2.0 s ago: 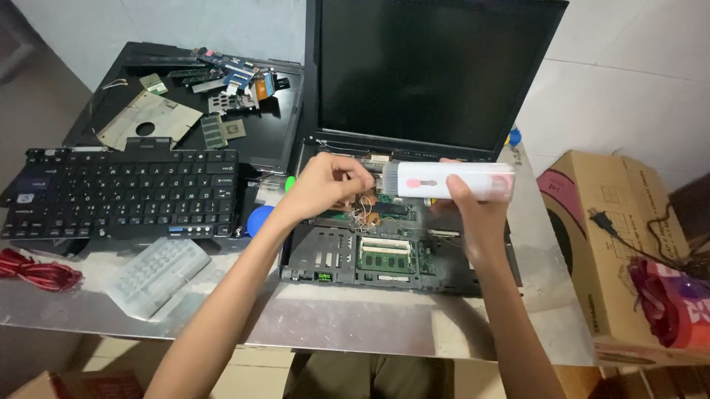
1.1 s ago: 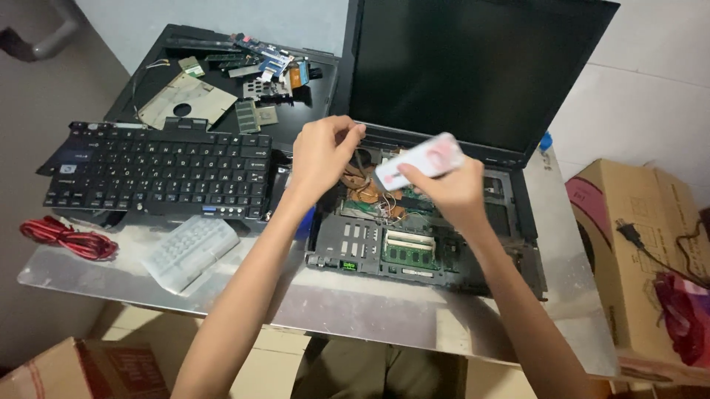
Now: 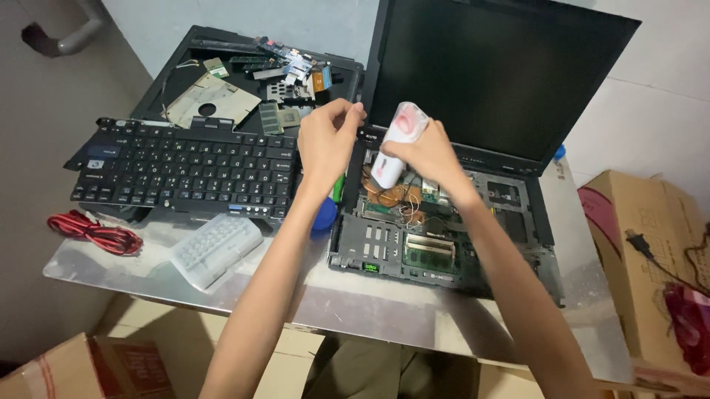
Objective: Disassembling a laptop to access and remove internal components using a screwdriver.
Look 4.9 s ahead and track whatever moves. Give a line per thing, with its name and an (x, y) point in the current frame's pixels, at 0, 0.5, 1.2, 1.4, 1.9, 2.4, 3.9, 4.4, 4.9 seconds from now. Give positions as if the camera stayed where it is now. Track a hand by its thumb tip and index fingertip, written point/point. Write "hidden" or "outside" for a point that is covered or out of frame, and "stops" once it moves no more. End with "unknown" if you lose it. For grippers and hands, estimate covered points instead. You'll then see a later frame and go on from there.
white and pink cleaning brush: (398, 145) (407, 153) (389, 171) (391, 169) (396, 177) (431, 169) (449, 156) stops
thin grey laptop cable: (366, 129) (370, 137) hidden hidden hidden (388, 164) stops
left hand: (355, 105)/(365, 118) (360, 108)/(370, 123) (368, 117)/(376, 131) (370, 117)/(378, 131) (371, 118)/(377, 133) (373, 120)/(378, 138) (378, 221)/(382, 216) (374, 200)/(385, 212) (377, 212)/(384, 218)
right hand: (380, 151)/(391, 140) (385, 157)/(401, 147) (381, 181)/(391, 164) (374, 183)/(384, 170) (380, 186)/(388, 173) (411, 177)/(426, 167) (433, 154)/(436, 148) stops

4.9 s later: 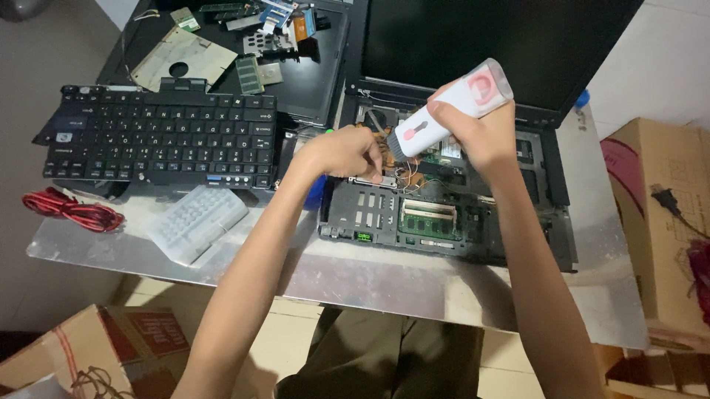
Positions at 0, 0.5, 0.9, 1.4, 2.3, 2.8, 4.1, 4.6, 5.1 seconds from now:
white and pink cleaning brush: (451, 111) (432, 132) (413, 144) (422, 136) (465, 104) (445, 110) (465, 98) (478, 85) (377, 73)
left hand: (371, 176)/(379, 183) (375, 171)/(386, 173) (367, 168)/(376, 172) (381, 124)/(380, 152) (378, 175)/(382, 167) (372, 177)/(375, 165) (370, 176)/(368, 166) (368, 172)/(370, 166) (360, 170)/(372, 172)
right hand: (431, 106)/(436, 101) (410, 134)/(404, 122) (389, 164)/(386, 143) (401, 148)/(413, 131) (445, 98)/(452, 95) (431, 107)/(433, 97) (450, 94)/(470, 92) (462, 82)/(481, 81) (359, 78)/(380, 81)

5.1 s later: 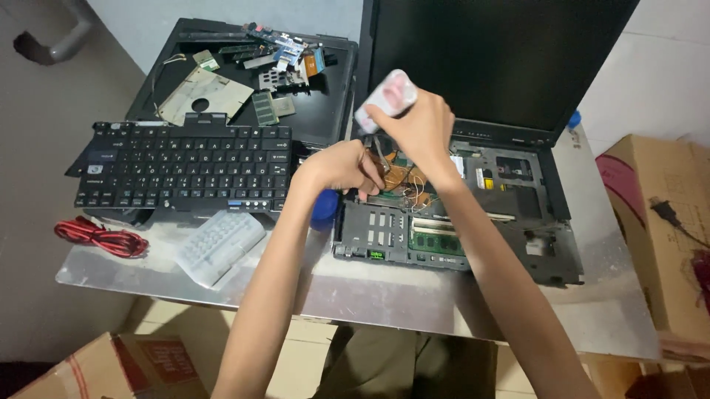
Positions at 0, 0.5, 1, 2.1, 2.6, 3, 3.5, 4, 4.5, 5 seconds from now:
white and pink cleaning brush: (385, 102) (532, 116) (543, 126) (591, 147) (586, 133) (573, 139) (556, 150) (544, 131) (516, 149) (502, 149)
right hand: (368, 107)/(388, 109) (517, 115)/(538, 127) (533, 113)/(551, 119) (570, 149)/(590, 140) (564, 128)/(590, 123) (550, 135)/(579, 131) (539, 148)/(560, 144) (517, 130)/(534, 124) (493, 148)/(507, 139) (483, 151)/(497, 143)

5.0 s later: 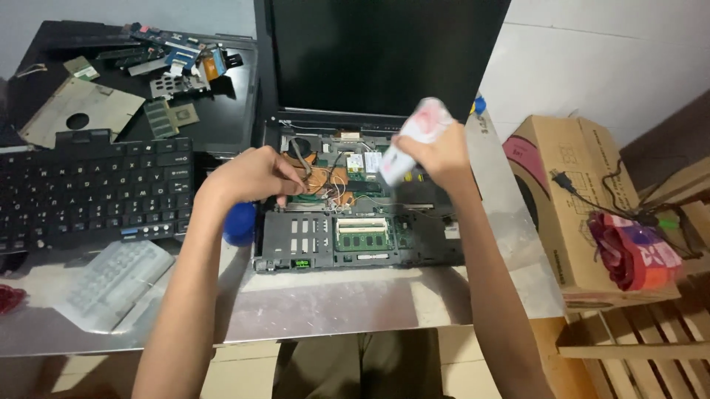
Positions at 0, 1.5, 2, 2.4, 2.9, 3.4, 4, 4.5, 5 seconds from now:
white and pink cleaning brush: (413, 142) (424, 141) (477, 145) (518, 166) (523, 222) (453, 275) (461, 277) (392, 263) (484, 196)
right hand: (395, 145)/(408, 136) (406, 147)/(419, 139) (456, 147)/(466, 136) (497, 162)/(506, 158) (498, 219)/(506, 209) (424, 267)/(434, 257) (454, 272)/(434, 258) (362, 248)/(386, 246) (457, 186)/(474, 194)

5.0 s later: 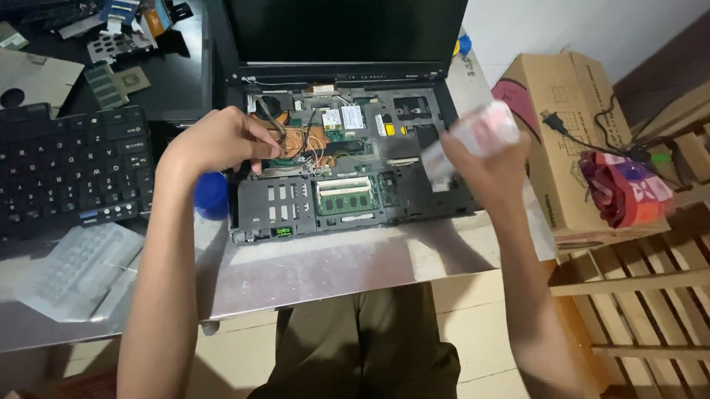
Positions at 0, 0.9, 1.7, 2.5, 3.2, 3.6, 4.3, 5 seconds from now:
white and pink cleaning brush: (468, 142) (415, 149) (386, 161) (328, 146) (289, 158) (236, 216) (507, 164) (411, 132)
left hand: (273, 155)/(279, 155) (271, 155)/(278, 152) (274, 151)/(278, 160) (271, 152)/(278, 161) (263, 154)/(277, 163) (249, 118)/(270, 129) (254, 124)/(271, 134) (264, 129)/(274, 137)
right hand: (439, 134)/(458, 141) (386, 151)/(399, 148) (360, 169)/(366, 154) (305, 162)/(333, 160) (259, 167)/(270, 159) (198, 239)/(211, 221) (485, 157)/(500, 149) (385, 138)/(405, 148)

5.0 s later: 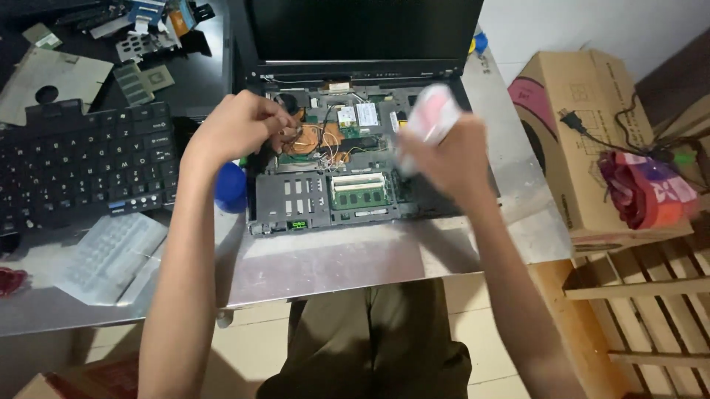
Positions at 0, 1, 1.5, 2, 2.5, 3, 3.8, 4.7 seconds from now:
white and pink cleaning brush: (425, 127) (418, 90) (426, 54) (464, 48) (481, 52) (329, 63) (323, 98) (249, 59)
left hand: (281, 124)/(290, 132) (282, 126)/(287, 145) (280, 127)/(288, 138) (281, 126)/(289, 142) (285, 127)/(290, 139) (278, 128)/(287, 142) (359, 120)/(346, 64) (269, 72)/(253, 75)
right hand: (400, 133)/(420, 143) (400, 100)/(409, 95) (407, 55)/(416, 52) (442, 46)/(456, 43) (455, 55)/(474, 55) (316, 78)/(324, 53) (348, 118)/(334, 80) (443, 74)/(467, 61)

